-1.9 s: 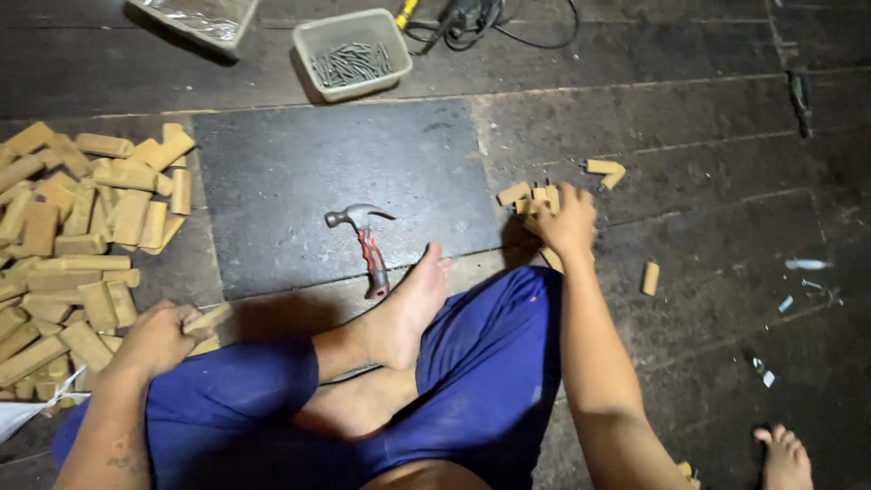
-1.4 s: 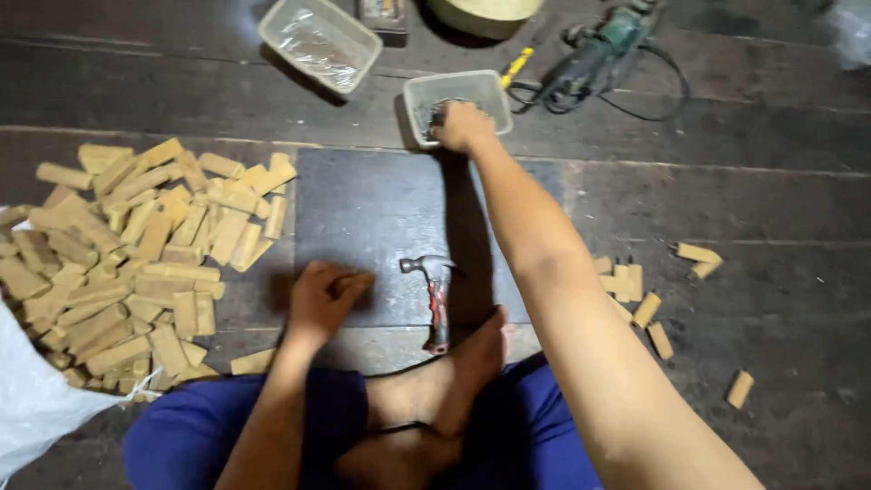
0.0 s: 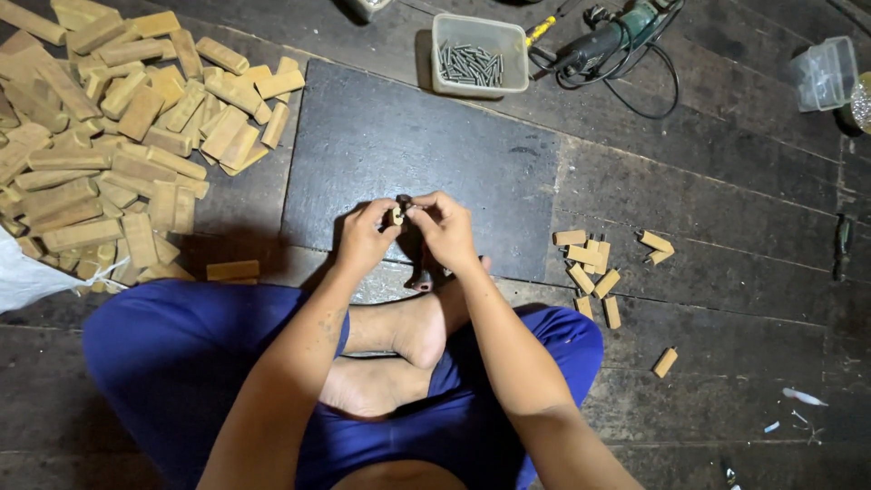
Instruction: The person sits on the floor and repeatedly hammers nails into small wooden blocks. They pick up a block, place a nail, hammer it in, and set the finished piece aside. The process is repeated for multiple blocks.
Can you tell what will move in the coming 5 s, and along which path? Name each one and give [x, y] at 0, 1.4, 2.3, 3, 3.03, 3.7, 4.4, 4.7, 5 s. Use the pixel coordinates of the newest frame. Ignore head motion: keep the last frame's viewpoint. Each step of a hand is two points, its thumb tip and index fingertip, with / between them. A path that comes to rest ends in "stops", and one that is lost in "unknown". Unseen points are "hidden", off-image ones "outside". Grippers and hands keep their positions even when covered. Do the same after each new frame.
claw hammer with red and black handle: [423, 259] hidden [459, 225] [433, 235] [435, 232] [459, 232] [441, 225] [450, 236] [459, 231]
left hand: [399, 230]/[396, 205] [393, 213]/[393, 208] [406, 218]/[405, 217] [402, 218]/[406, 214] [403, 216]/[404, 213] [410, 227]/[408, 205] stops
right hand: [411, 211]/[413, 202] [398, 221]/[404, 208] [448, 264]/[470, 221] [424, 268]/[429, 230] [425, 268]/[432, 231] [447, 268]/[454, 222] [431, 272]/[438, 238] [434, 279]/[443, 246] [434, 270]/[445, 243]

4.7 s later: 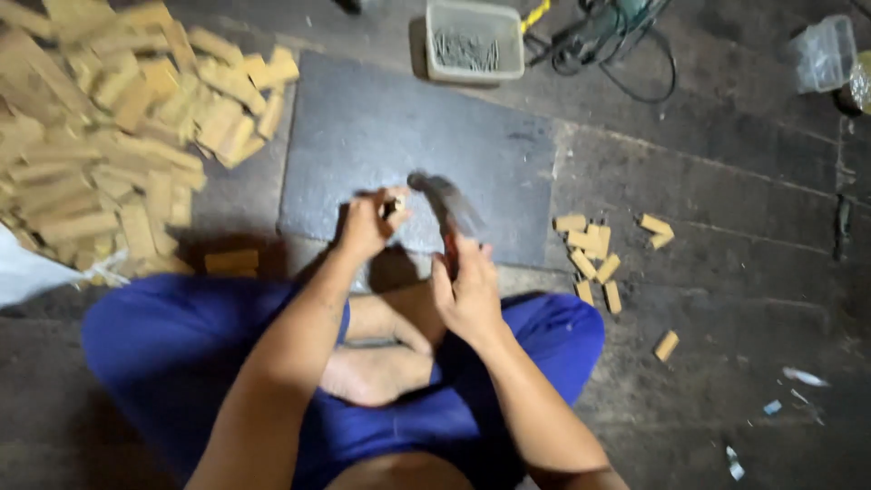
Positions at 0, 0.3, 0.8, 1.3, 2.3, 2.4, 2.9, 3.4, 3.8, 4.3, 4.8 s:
small wooden block: [392, 207] [390, 207] [391, 209] [396, 190] [660, 340] stops
small wooden block: [231, 260] [231, 260] [231, 260] [231, 260] [274, 219] [316, 202] [367, 174] [396, 172] [415, 188] [406, 190] [405, 190]
short metal nail: [397, 203] [394, 203] [395, 203] [389, 187] hidden hidden hidden hidden hidden hidden hidden
short metal nail: hidden hidden hidden hidden hidden hidden hidden [469, 119] [438, 189] [409, 184] [411, 184]
left hand: [408, 218]/[401, 198] [409, 217]/[403, 194] [405, 214]/[401, 193] [411, 199]/[398, 181] [284, 225]/[276, 220] [321, 199]/[309, 196] [360, 193]/[365, 184] [398, 197]/[389, 183] [415, 200]/[418, 177] [412, 205]/[406, 184] [399, 207]/[407, 182]
right hand: [433, 265]/[441, 231] [432, 256]/[443, 228] [432, 257]/[433, 231] [430, 229]/[448, 192] [628, 242]/[661, 232] [590, 175]/[614, 161] [446, 65]/[451, 59] [459, 129]/[466, 96] [434, 192]/[434, 179] [413, 189]/[416, 184] [412, 198]/[417, 202]

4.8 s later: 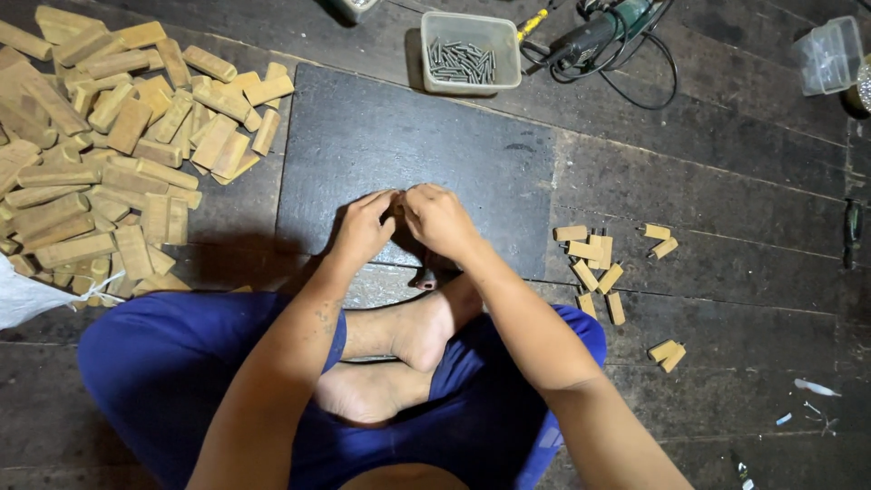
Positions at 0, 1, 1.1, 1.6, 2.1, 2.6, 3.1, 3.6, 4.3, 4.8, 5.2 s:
claw hammer with red and black handle: [426, 272] [426, 272] [426, 272] [426, 272] [426, 272] [429, 231] [460, 213] [433, 224] [471, 215] [435, 228] [471, 219]
left hand: [395, 217]/[403, 193] [403, 216]/[403, 195] [404, 216]/[403, 194] [395, 215]/[400, 200] [399, 217]/[399, 186] [402, 199]/[405, 195] [402, 205]/[406, 202] [395, 208]/[405, 202] [411, 219]/[400, 193] stops
right hand: [408, 209]/[412, 213] [412, 200]/[411, 188] [409, 203]/[408, 191] [405, 210]/[401, 209] [406, 207]/[407, 186] [417, 252]/[437, 235] [442, 241]/[461, 210] [430, 255]/[439, 209] [458, 253]/[473, 211] [433, 263]/[436, 225] [443, 256]/[447, 239]

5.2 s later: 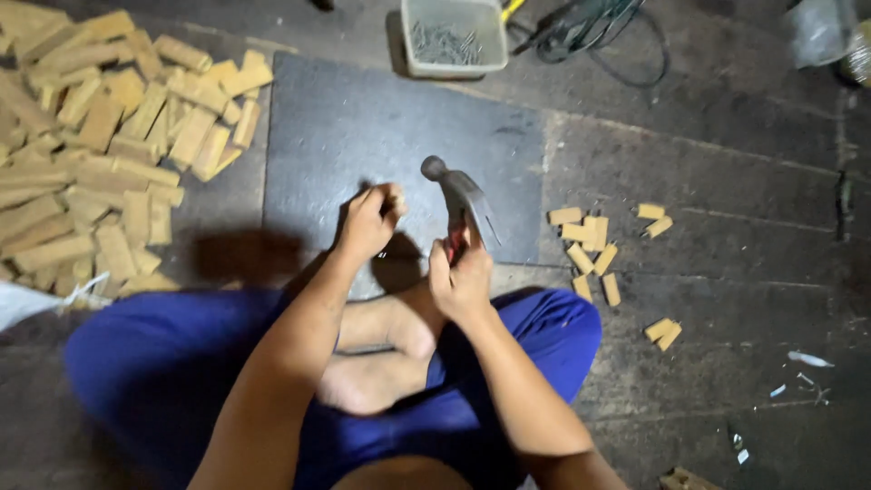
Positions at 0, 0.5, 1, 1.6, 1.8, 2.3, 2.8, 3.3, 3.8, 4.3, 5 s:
claw hammer with red and black handle: [460, 214] [452, 213] [439, 220] [434, 228] stops
small wooden block: [393, 201] [392, 204] [409, 213] [639, 293] [642, 299] [652, 318] stops
small wooden block: hidden hidden hidden hidden hidden [251, 243] [393, 202] [377, 196] [557, 255] [578, 233] [600, 270]
left hand: [397, 215]/[395, 198] [397, 215]/[395, 205] [415, 209]/[404, 197] [260, 281]/[233, 266] [256, 290]/[225, 260] [241, 227]/[245, 226] [379, 207]/[374, 162] [378, 198]/[364, 168] [349, 247]/[349, 227] [139, 238]/[85, 228] [379, 175]/[381, 157]
right hand: [433, 252]/[436, 235] [432, 257]/[440, 236] [428, 245]/[443, 203] [619, 300]/[642, 286] [614, 304]/[642, 292] [571, 206]/[589, 189] [442, 45]/[441, 28] [429, 56]/[433, 49] [559, 241]/[562, 227] [561, 230]/[583, 215] [435, 62]/[435, 51]

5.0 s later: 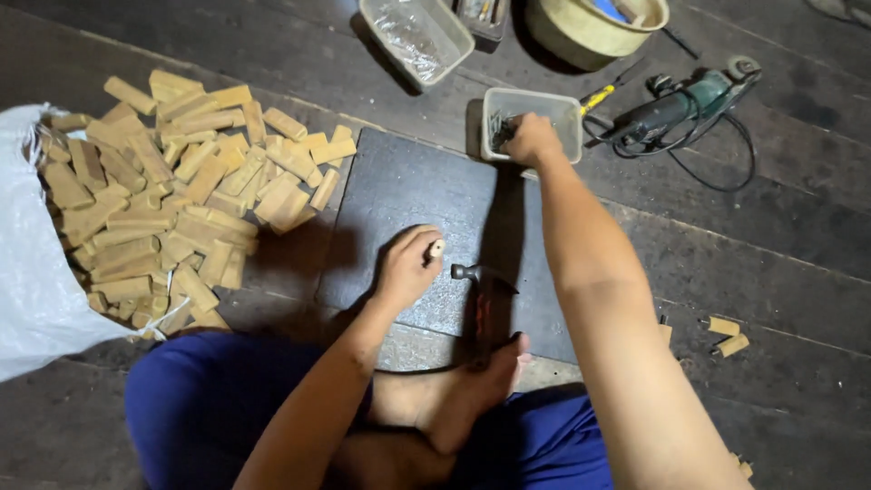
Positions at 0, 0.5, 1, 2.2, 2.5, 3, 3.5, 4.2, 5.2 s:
small wooden block: [658, 383] [674, 419] stops
small wooden block: [434, 250] [447, 273] [445, 294] hidden hidden hidden [447, 312] stops
short metal nail: hidden [509, 171] [458, 285] hidden hidden hidden [451, 284] hidden [446, 287]
left hand: [436, 254]/[441, 238] [456, 280]/[455, 255] [448, 295]/[452, 274] [449, 289]/[445, 281] [444, 295]/[454, 278] [452, 287]/[456, 282] [453, 287]/[454, 282] [443, 291]/[451, 283] [453, 295]/[451, 274]
right hand: [508, 144]/[510, 133] [513, 158]/[510, 158] [463, 290]/[464, 282] [448, 292]/[453, 285] [449, 291]/[453, 289] [464, 318]/[485, 308] [467, 331]/[474, 323] [468, 353]/[478, 308] [466, 356]/[478, 318]

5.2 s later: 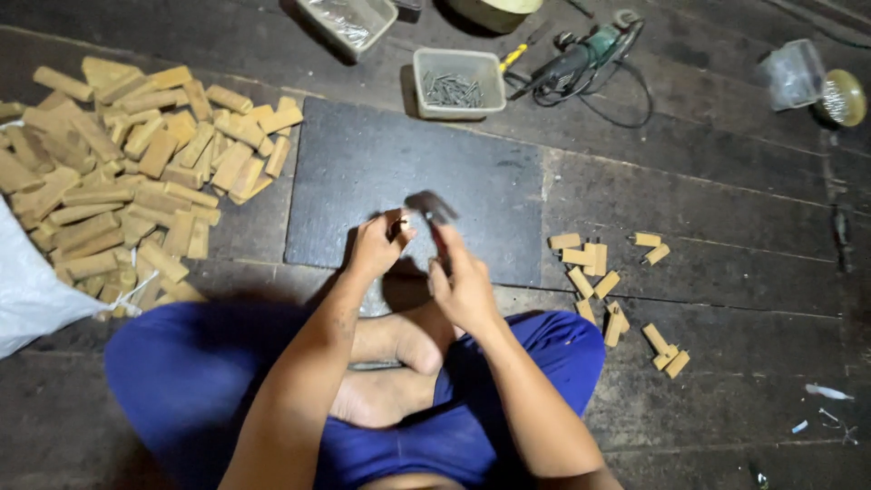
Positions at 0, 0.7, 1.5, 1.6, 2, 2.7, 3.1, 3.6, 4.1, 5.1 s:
claw hammer with red and black handle: [435, 227] [450, 230] [464, 230] [460, 239] [450, 259] stops
small wooden block: [400, 226] [400, 220] [396, 212] [394, 212] [506, 233] hidden hidden [620, 285] stops
small wooden block: hidden hidden hidden hidden hidden [235, 172] [301, 177] [389, 201] [381, 211] [400, 224]
short metal nail: [404, 222] [402, 216] [395, 206] [392, 206] hidden hidden hidden hidden hidden hidden
short metal nail: hidden hidden hidden hidden hidden hidden hidden [479, 172] [466, 226] [423, 208]
left hand: [411, 227]/[407, 209] [411, 230]/[405, 214] [411, 218]/[402, 203] [406, 211]/[396, 197] [448, 225]/[442, 208] [242, 172]/[231, 156] [310, 187]/[288, 156] [397, 219]/[381, 188] [389, 218]/[395, 191] [408, 230]/[410, 209]
right hand: [429, 261]/[433, 224] [436, 266]/[440, 235] [449, 256]/[469, 220] [449, 258]/[464, 227] [500, 243]/[504, 218] [443, 76]/[445, 59] [437, 85]/[431, 77] [474, 179]/[476, 160] [453, 237]/[459, 216] [421, 216]/[426, 198]

